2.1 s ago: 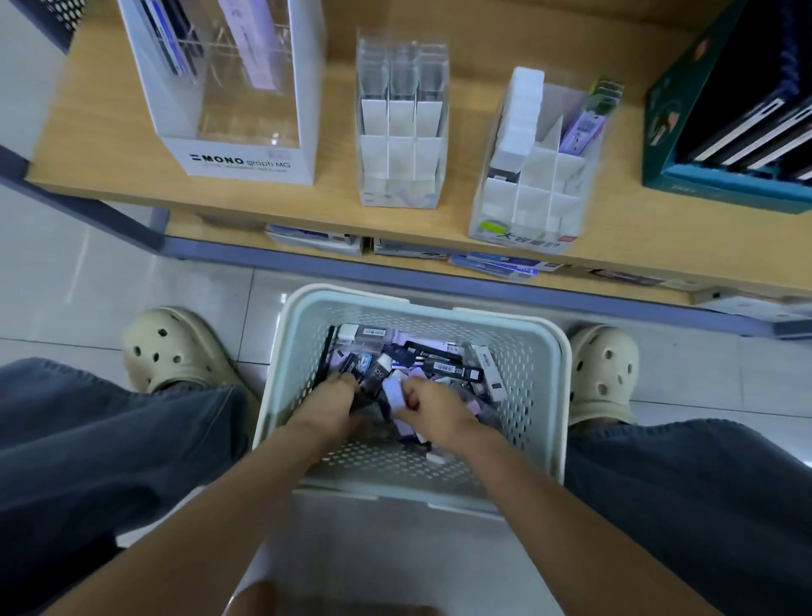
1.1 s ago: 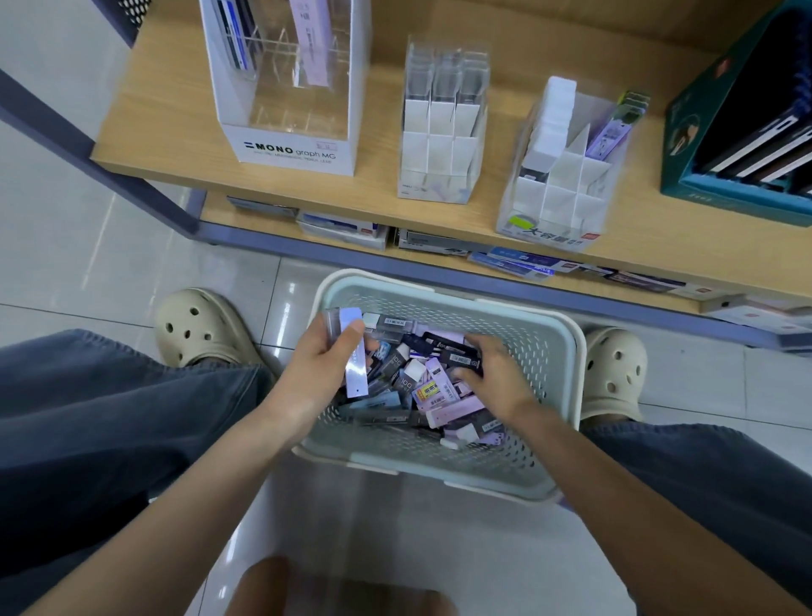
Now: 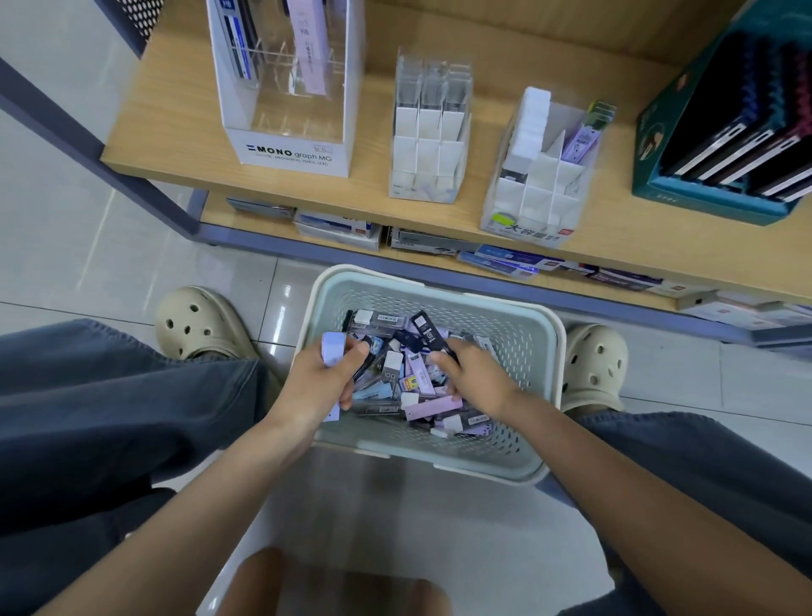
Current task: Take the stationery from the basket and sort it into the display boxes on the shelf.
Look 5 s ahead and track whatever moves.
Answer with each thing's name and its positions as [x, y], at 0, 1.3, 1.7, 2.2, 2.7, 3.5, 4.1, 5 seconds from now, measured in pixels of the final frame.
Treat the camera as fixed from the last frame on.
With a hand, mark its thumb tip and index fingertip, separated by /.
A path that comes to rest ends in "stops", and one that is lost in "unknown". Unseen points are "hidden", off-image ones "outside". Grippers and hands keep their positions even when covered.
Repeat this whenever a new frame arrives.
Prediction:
pale blue lead case: [332, 368] [256, 306] [67, 90] outside outside outside outside outside
black MONO lead case with blue stripe: [434, 338] [413, 354] [315, 68] outside outside outside stops
black MONO lead case with barcode: [365, 361] [288, 356] [103, 143] outside outside outside outside outside
left hand: [365, 346]/[361, 359] [363, 264]/[337, 357] [147, 32]/[167, 112] outside outside outside outside outside
right hand: [430, 350]/[435, 356] [393, 308]/[337, 276] [308, 76]/[324, 45] outside outside outside outside outside

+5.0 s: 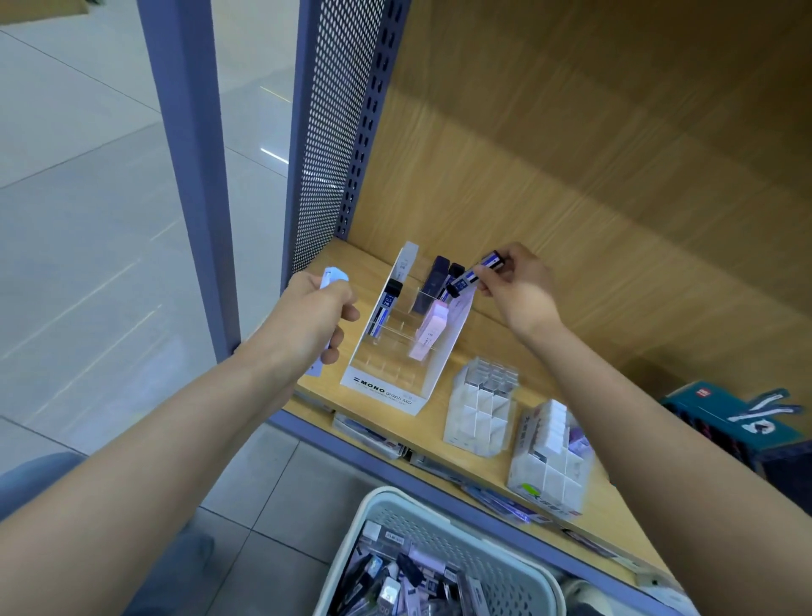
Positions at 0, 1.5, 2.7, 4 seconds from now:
pale blue lead case: [326, 311] [329, 328] [477, 393] [513, 381]
black MONO lead case with barcode: [475, 274] [384, 312] stops
clear lead case: hidden hidden [445, 366] [433, 388]
left hand: [347, 290]/[345, 286] [341, 280]/[347, 281] [459, 384]/[464, 390] [430, 394]/[453, 401]
right hand: [477, 265]/[484, 263] [392, 294]/[388, 288] [508, 395]/[517, 380] [538, 374]/[538, 364]

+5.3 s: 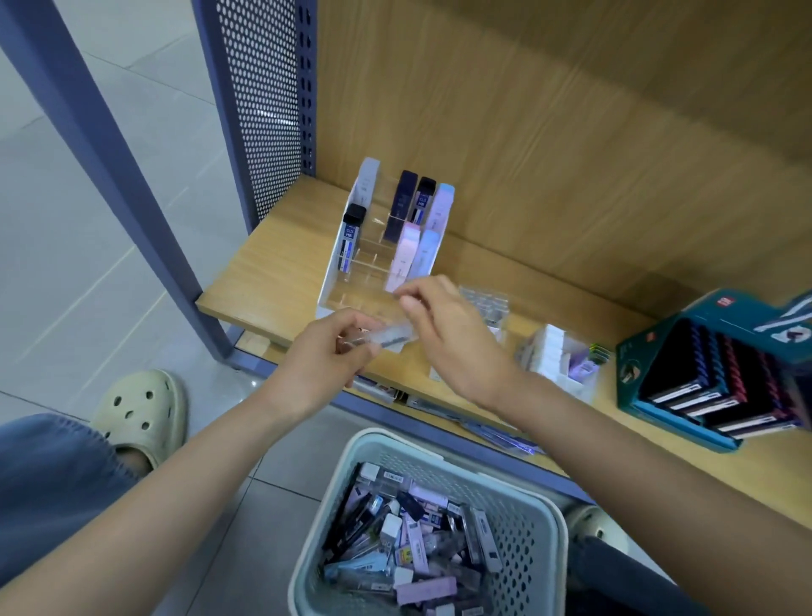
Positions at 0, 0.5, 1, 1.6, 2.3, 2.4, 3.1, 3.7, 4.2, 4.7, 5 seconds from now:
clear lead case: [383, 337] [488, 343] [477, 352] [463, 316] [460, 315] [458, 317] stops
lavender lead case: hidden hidden hidden hidden hidden hidden hidden hidden [442, 523] [377, 534] [331, 523]
left hand: [378, 340]/[387, 330] [408, 336]/[417, 341] [480, 339]/[472, 310] [468, 294]/[477, 283] [464, 311]/[470, 301] [465, 314]/[468, 303] [429, 439]/[433, 428] [380, 531]/[375, 488] [367, 515]/[367, 497] [383, 496]/[390, 513] [343, 483]/[347, 494]
right hand: [402, 296]/[393, 295] [501, 351]/[504, 356] [479, 359]/[482, 360] [495, 356]/[504, 310] [503, 355]/[507, 305] [504, 356]/[507, 307] [481, 454]/[474, 432] [413, 547]/[423, 536] [440, 525]/[448, 537] [379, 539]/[389, 524] [378, 556]/[381, 520]

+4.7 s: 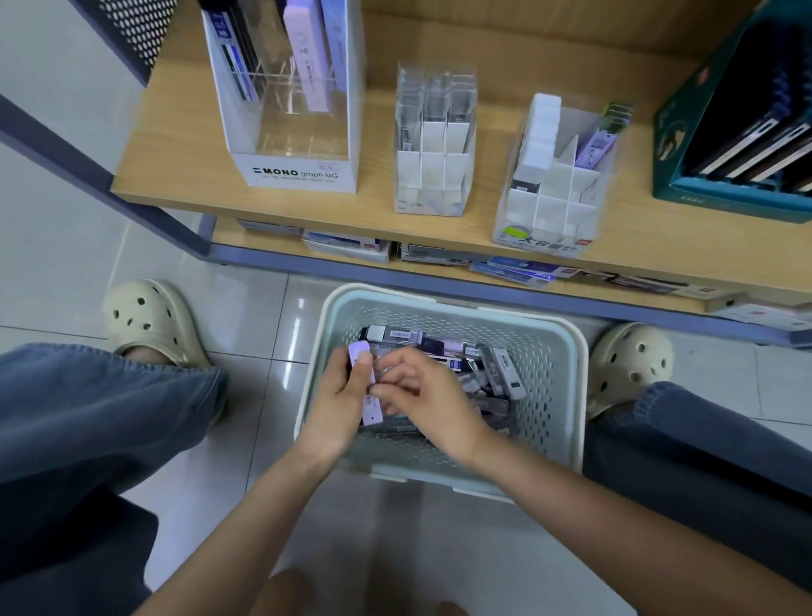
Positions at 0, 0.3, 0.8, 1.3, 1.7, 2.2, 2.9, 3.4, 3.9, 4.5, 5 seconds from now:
lavender lead case: [365, 382] [311, 380] [297, 401] [308, 409] [331, 397] [334, 369] [281, 295] [130, 79] [73, 26] [102, 32] [142, 53]
turquoise lead case: hidden hidden [379, 420] [395, 401] [383, 373] [374, 369] [320, 301] [170, 84] [107, 26] [138, 31] [172, 49]
clear lead case: hidden hidden hidden hidden [400, 360] [396, 353] [425, 316] [431, 121] [412, 126] hidden hidden
clear lead case: hidden hidden hidden hidden hidden hidden [394, 336] [270, 181] [214, 121] [241, 124] [390, 87]
black MONO lead case: hidden hidden hidden hidden hidden hidden [335, 377] hidden hidden [182, 165] [207, 173]
left hand: [366, 347]/[376, 361] [313, 342]/[323, 352] [298, 365]/[307, 373] [336, 402]/[329, 415] [360, 378]/[368, 375] [364, 338]/[378, 335] [387, 277]/[376, 308] [261, 98]/[206, 98] [198, 35]/[138, 35] [238, 49]/[180, 50] [228, 32]/[208, 53]
right hand: [370, 387]/[374, 372] [393, 403]/[394, 373] [383, 433]/[390, 388] [398, 413]/[404, 393] [390, 377]/[389, 356] [386, 373]/[375, 361] [395, 319]/[380, 325] [420, 113]/[421, 151] [412, 97]/[407, 103] [305, 135]/[272, 85] [388, 80]/[401, 55]

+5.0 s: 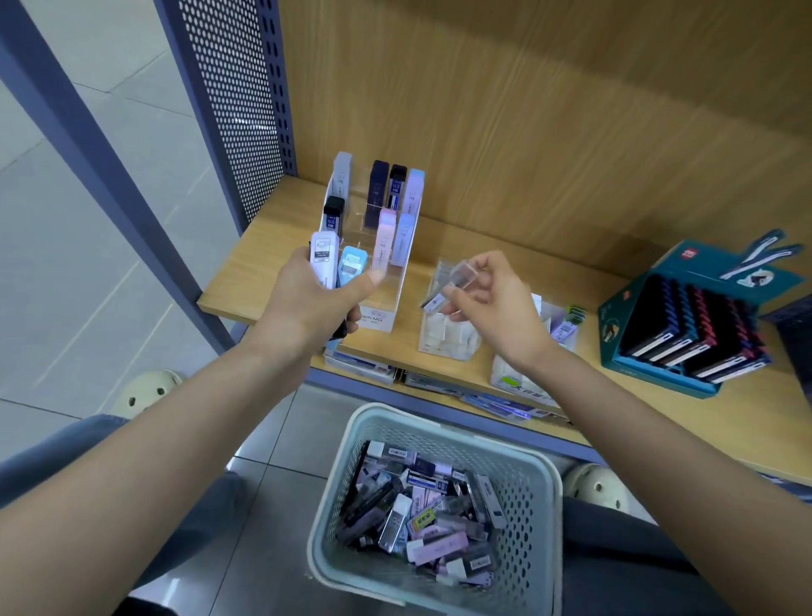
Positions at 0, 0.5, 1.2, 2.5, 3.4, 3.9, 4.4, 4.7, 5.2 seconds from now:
lavender lead case: [324, 260] [326, 264] [342, 279] [292, 256] [278, 256] [313, 268] [322, 270] [336, 279] [366, 304]
turquoise lead case: [351, 268] [352, 282] [369, 300] [399, 242] stops
clear lead case: hidden hidden hidden hidden [317, 280] [369, 301] [473, 287] [457, 297] hidden
black MONO lead case: [337, 328] [336, 331] [348, 339] [306, 317] [306, 298] [333, 295] [341, 309] [354, 313] [387, 333]
left hand: [379, 261]/[356, 263] [354, 258]/[350, 262] [368, 281]/[378, 282] [319, 258]/[326, 257] [315, 252]/[319, 249] [353, 263]/[361, 258] [345, 283]/[360, 299] [363, 287]/[372, 288] [407, 313]/[410, 310]
right hand: [448, 284]/[460, 275] [458, 262]/[454, 262] [445, 281]/[444, 281] [411, 224]/[407, 220] [328, 255]/[326, 258] [370, 278]/[370, 280] [483, 273]/[491, 269] [461, 288]/[459, 284] [425, 277]/[415, 294]

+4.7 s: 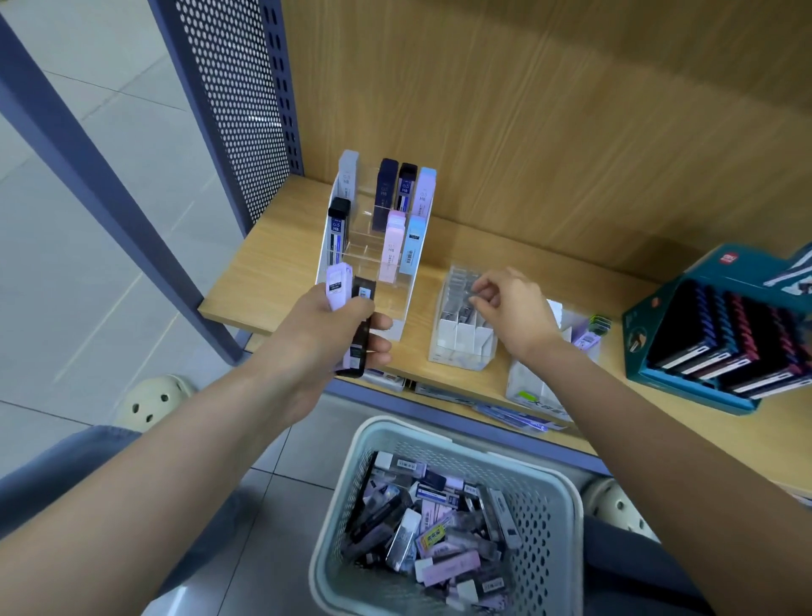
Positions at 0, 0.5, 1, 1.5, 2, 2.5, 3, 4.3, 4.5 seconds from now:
lavender lead case: [339, 290] [371, 318] [364, 305] [380, 307] [328, 290] [232, 268] [213, 269] [435, 242] [425, 227]
black MONO lead case: [358, 328] [391, 350] [441, 301] [417, 339] [411, 278] [339, 234] [334, 231] [334, 221] [334, 221]
left hand: [368, 299]/[378, 300] [415, 328]/[419, 324] [401, 292]/[404, 315] [419, 319]/[417, 319] [320, 305]/[323, 303] [234, 265]/[237, 263] [218, 258]/[231, 260] [363, 276]/[371, 258] [370, 279]/[374, 242]
right hand: [474, 295]/[473, 290] [436, 287]/[425, 305] [458, 311]/[466, 312] [441, 331]/[448, 301] [427, 263]/[431, 258] [341, 217]/[341, 212] [339, 212]/[344, 199] [460, 223]/[457, 216] [437, 207]/[431, 207]

